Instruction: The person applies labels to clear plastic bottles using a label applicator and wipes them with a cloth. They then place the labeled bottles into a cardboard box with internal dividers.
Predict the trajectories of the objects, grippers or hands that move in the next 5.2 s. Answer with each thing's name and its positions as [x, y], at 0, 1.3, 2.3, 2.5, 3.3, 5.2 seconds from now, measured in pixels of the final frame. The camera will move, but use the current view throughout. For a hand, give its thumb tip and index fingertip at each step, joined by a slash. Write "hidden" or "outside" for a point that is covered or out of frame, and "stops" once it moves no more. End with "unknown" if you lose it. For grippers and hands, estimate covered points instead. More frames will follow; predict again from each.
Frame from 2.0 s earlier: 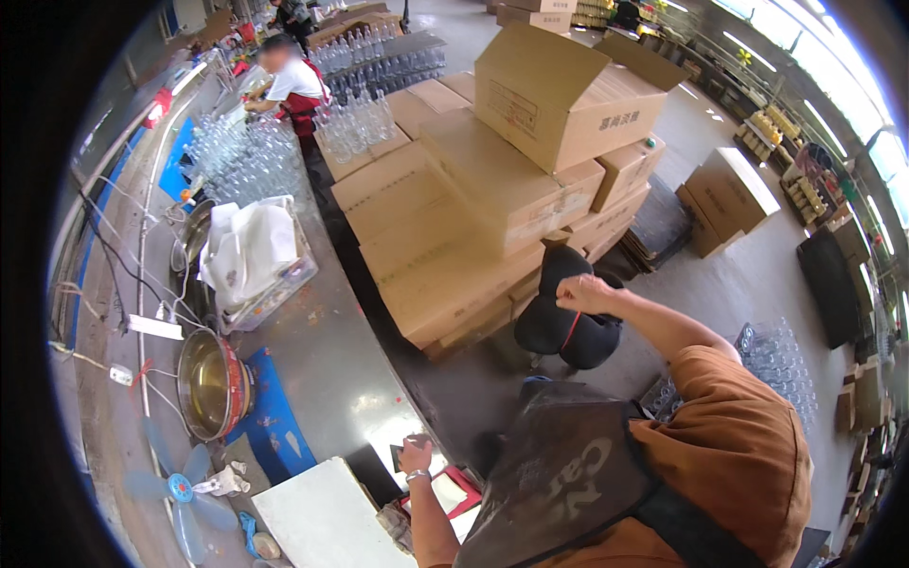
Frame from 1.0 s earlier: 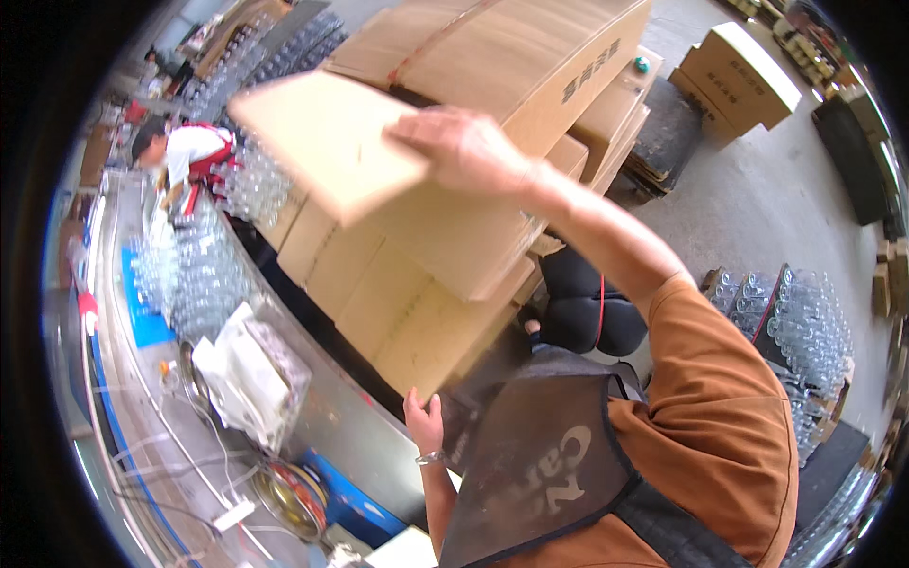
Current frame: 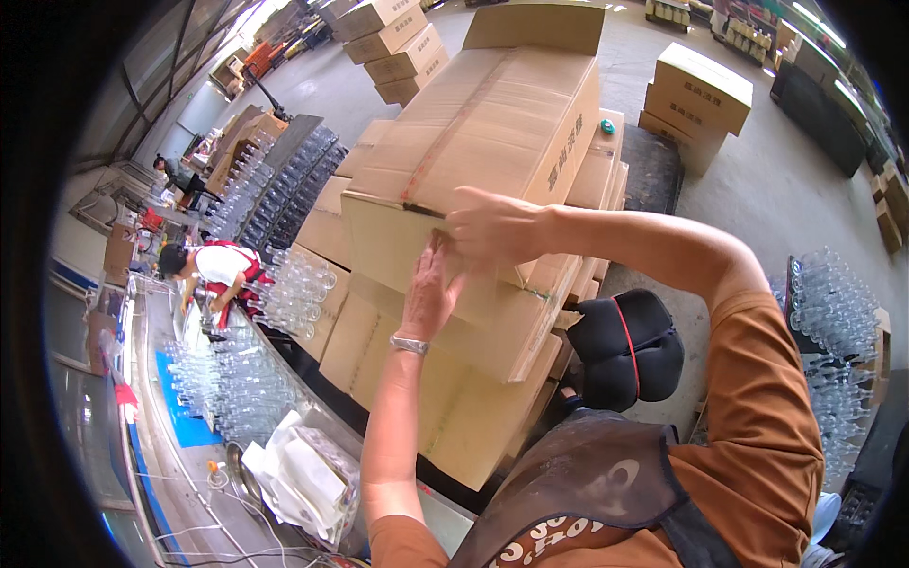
cardboard box with dividers: [483, 156] [463, 157] [472, 182] [473, 203] [464, 193] [464, 193]
bunch of clear bottles: hidden hidden hidden hidden [352, 218] [374, 533]
left hand: [455, 263]/[441, 236] [338, 147]/[305, 135] [365, 204]/[354, 209] [360, 219]/[347, 224] [308, 197]/[293, 195] [339, 521]/[323, 524]
right hand: [473, 268]/[466, 246] [531, 236]/[524, 204] [524, 258]/[528, 254] [525, 267]/[527, 261] [484, 205]/[470, 192] [201, 344]/[203, 330]

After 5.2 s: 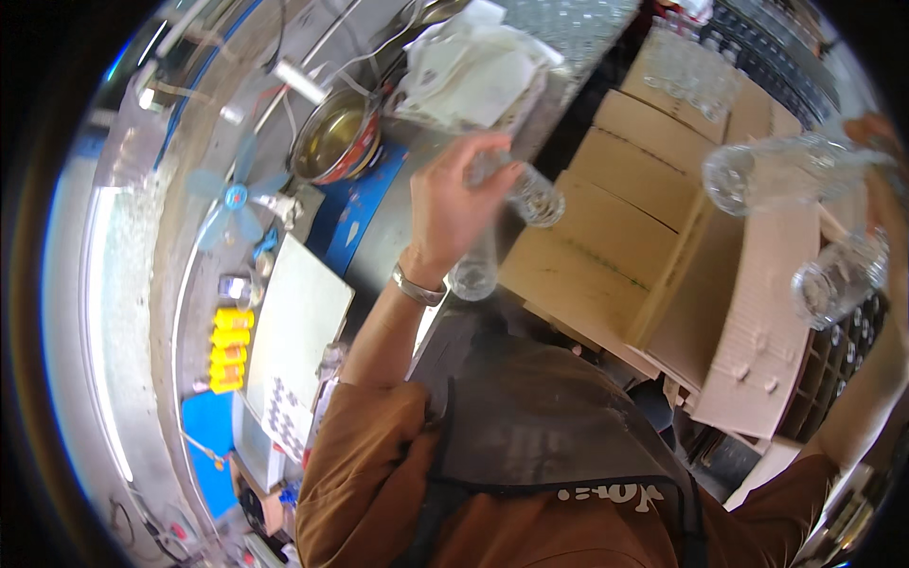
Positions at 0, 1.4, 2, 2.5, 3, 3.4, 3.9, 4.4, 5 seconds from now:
bunch of clear bottles: [500, 220] [416, 147] stops
bunch of clear bottles: [807, 220] [435, 123] [433, 114] stops
bunch of clear bottles: hidden hidden hidden hidden [846, 318] [858, 243] [835, 249] [876, 209] [807, 241]
bunch of clear bottles: hidden hidden hidden hidden [831, 335] [869, 379] [831, 430] [859, 468] [810, 434]
left hand: [513, 164]/[504, 139] [382, 117]/[368, 111] [388, 91]/[383, 84] [843, 262]/[857, 249] [862, 314]/[866, 308] [875, 295]/[883, 284] [873, 285]/[875, 274] unknown
right hand: [857, 92]/[850, 85] [405, 99]/[408, 85] [454, 91]/[442, 71] [847, 347]/[863, 346] [825, 341]/[843, 331] [887, 407]/[894, 404] [830, 397]/[837, 387] unknown

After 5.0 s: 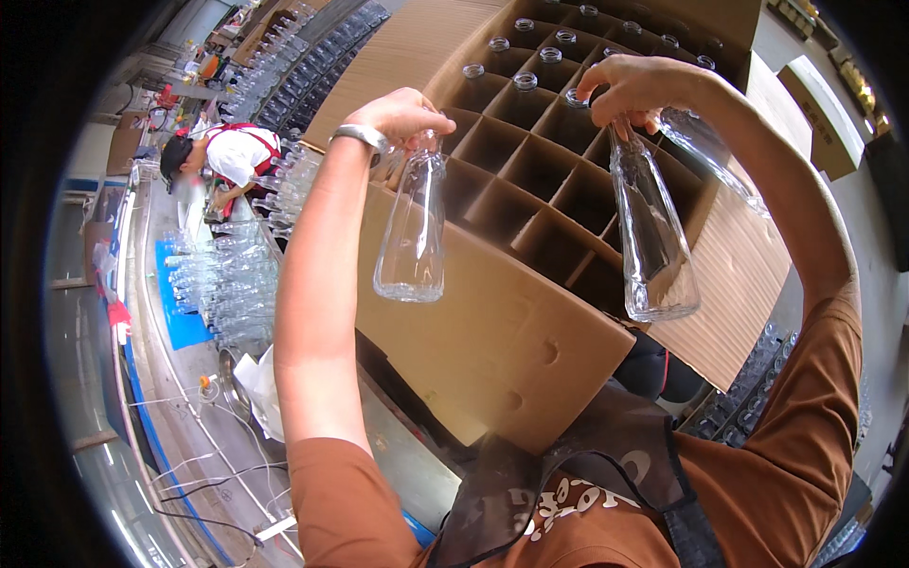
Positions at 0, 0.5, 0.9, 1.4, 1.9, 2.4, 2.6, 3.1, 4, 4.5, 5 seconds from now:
cardboard box with dividers: [554, 170] [554, 170] [554, 170] [554, 170] [554, 170] [554, 170] [554, 170] [554, 170] [554, 170] [575, 154] [574, 143]
bunch of clear bottles: [409, 213] [412, 207] [352, 351] [405, 507] [387, 499] [384, 501] [381, 494] [387, 508] [378, 503] stops
bunch of clear bottles: [668, 199] [646, 174] [473, 360] [360, 469] [367, 463] [368, 467] [367, 467] [364, 458] [358, 452] stops
left hand: [454, 127]/[434, 138] [407, 110]/[390, 112] [273, 442]/[258, 430] [368, 527]/[363, 530] [362, 520]/[356, 523] [360, 516]/[356, 519] [357, 509]/[354, 513] [360, 534]/[363, 535] [319, 514]/[312, 514] [622, 417]/[593, 321] [577, 308]/[557, 290]
right hand: [601, 119]/[588, 103] [597, 91]/[604, 87] unknown

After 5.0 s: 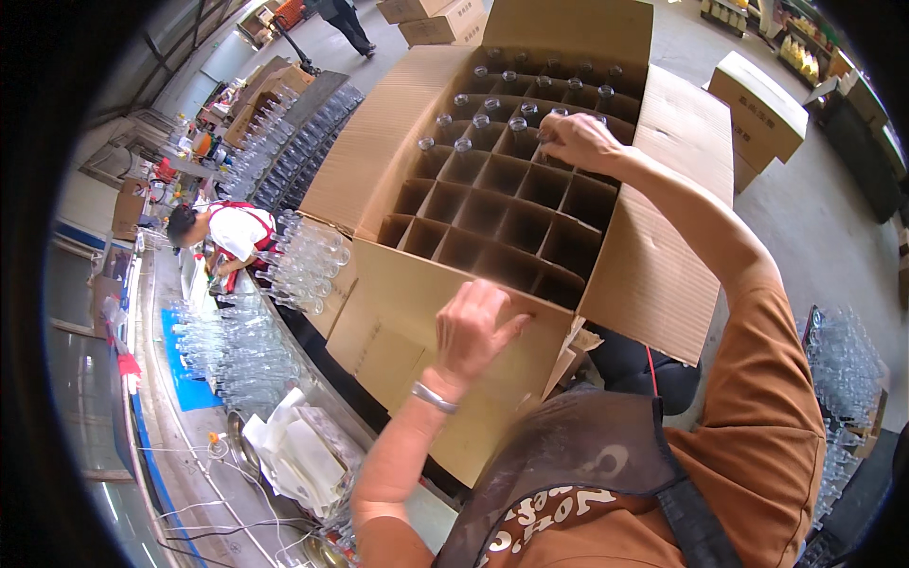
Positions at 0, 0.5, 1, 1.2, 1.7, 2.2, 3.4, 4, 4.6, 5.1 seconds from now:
bunch of clear bottles: hidden [464, 146] [456, 136] [404, 104] [518, 213] [524, 218] [386, 476] outside [404, 557] [404, 566]
bunch of clear bottles: [548, 142] [663, 78] [660, 130] [658, 106] [605, 170] [608, 176] hidden [380, 543] [380, 542] [383, 555]
left hand: [521, 316]/[500, 302] [490, 139]/[471, 117] [437, 74]/[426, 71] [372, 2]/[375, 3] [514, 137]/[509, 144] [521, 142]/[512, 146] [331, 503]/[323, 502] outside outside outside
right hand: [542, 141]/[545, 126] [571, 67]/[573, 57] [606, 132]/[603, 127] [621, 70]/[616, 52] [556, 112]/[558, 115] [556, 123]/[568, 129] unknown

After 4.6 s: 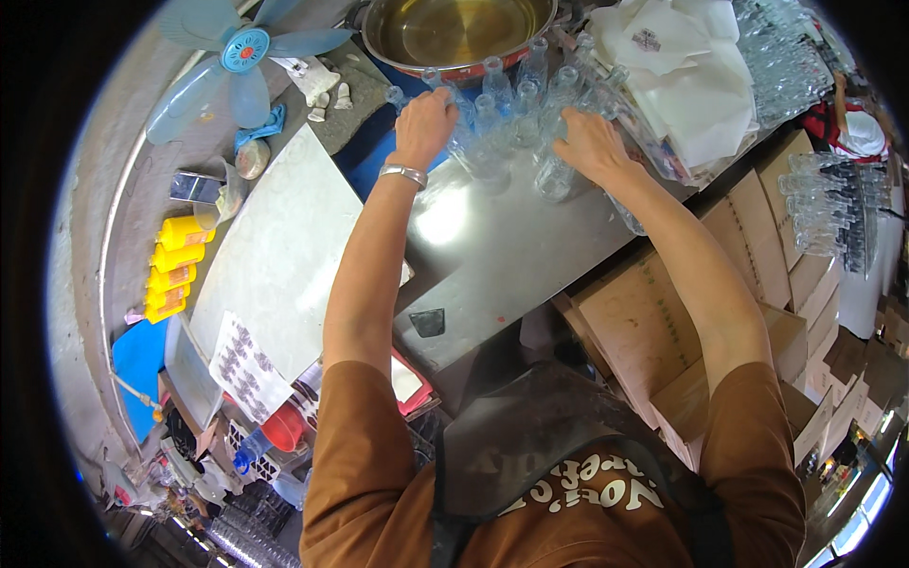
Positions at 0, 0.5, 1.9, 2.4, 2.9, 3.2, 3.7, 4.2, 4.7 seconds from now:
bunch of clear bottles: [472, 153] [459, 155] [391, 160] [380, 150] stops
bunch of clear bottles: [568, 173] [531, 160] [627, 242] [633, 162] [624, 122] [699, 175] hidden hidden hidden
bunch of clear bottles: hidden hidden hidden hidden hidden hidden hidden [781, 490] [785, 532]
left hand: [451, 106]/[446, 100] [449, 127]/[439, 106] [369, 99]/[355, 117] [315, 118]/[328, 123] [314, 129]/[317, 124] [504, 122]/[502, 103] [719, 542]/[746, 528] [706, 515]/[730, 507] [797, 491]/[807, 487]
right hand: [562, 142]/[567, 118] [525, 156]/[529, 142] [631, 191]/[634, 189] [647, 116]/[649, 114] [636, 80]/[639, 77] [755, 182]/[763, 172] [787, 520]/[792, 523] [780, 490]/[785, 492] [801, 544]/[804, 543]

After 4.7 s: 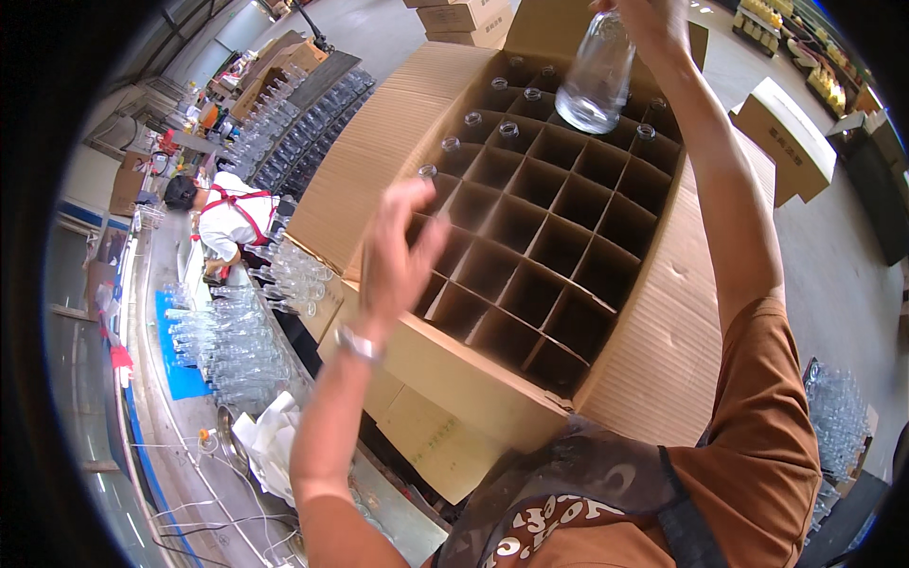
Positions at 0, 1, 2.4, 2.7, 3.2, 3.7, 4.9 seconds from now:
bunch of clear bottles: [435, 173] [385, 145] [307, 547] outside [368, 540] [360, 548] [375, 563]
bunch of clear bottles: [596, 74] [594, 156] [297, 379] [313, 522] [347, 522] [340, 519] [336, 525]
left hand: [458, 225]/[442, 186] [361, 36]/[362, 47] [271, 530]/[262, 535] [335, 564]/[328, 565] [357, 536]/[353, 537] [356, 542]/[346, 545] outside
right hand: outside [503, 142]/[502, 146] [231, 348]/[227, 312] [304, 509]/[292, 496] [344, 520]/[336, 512] [325, 513]/[321, 506] [320, 530]/[316, 527]

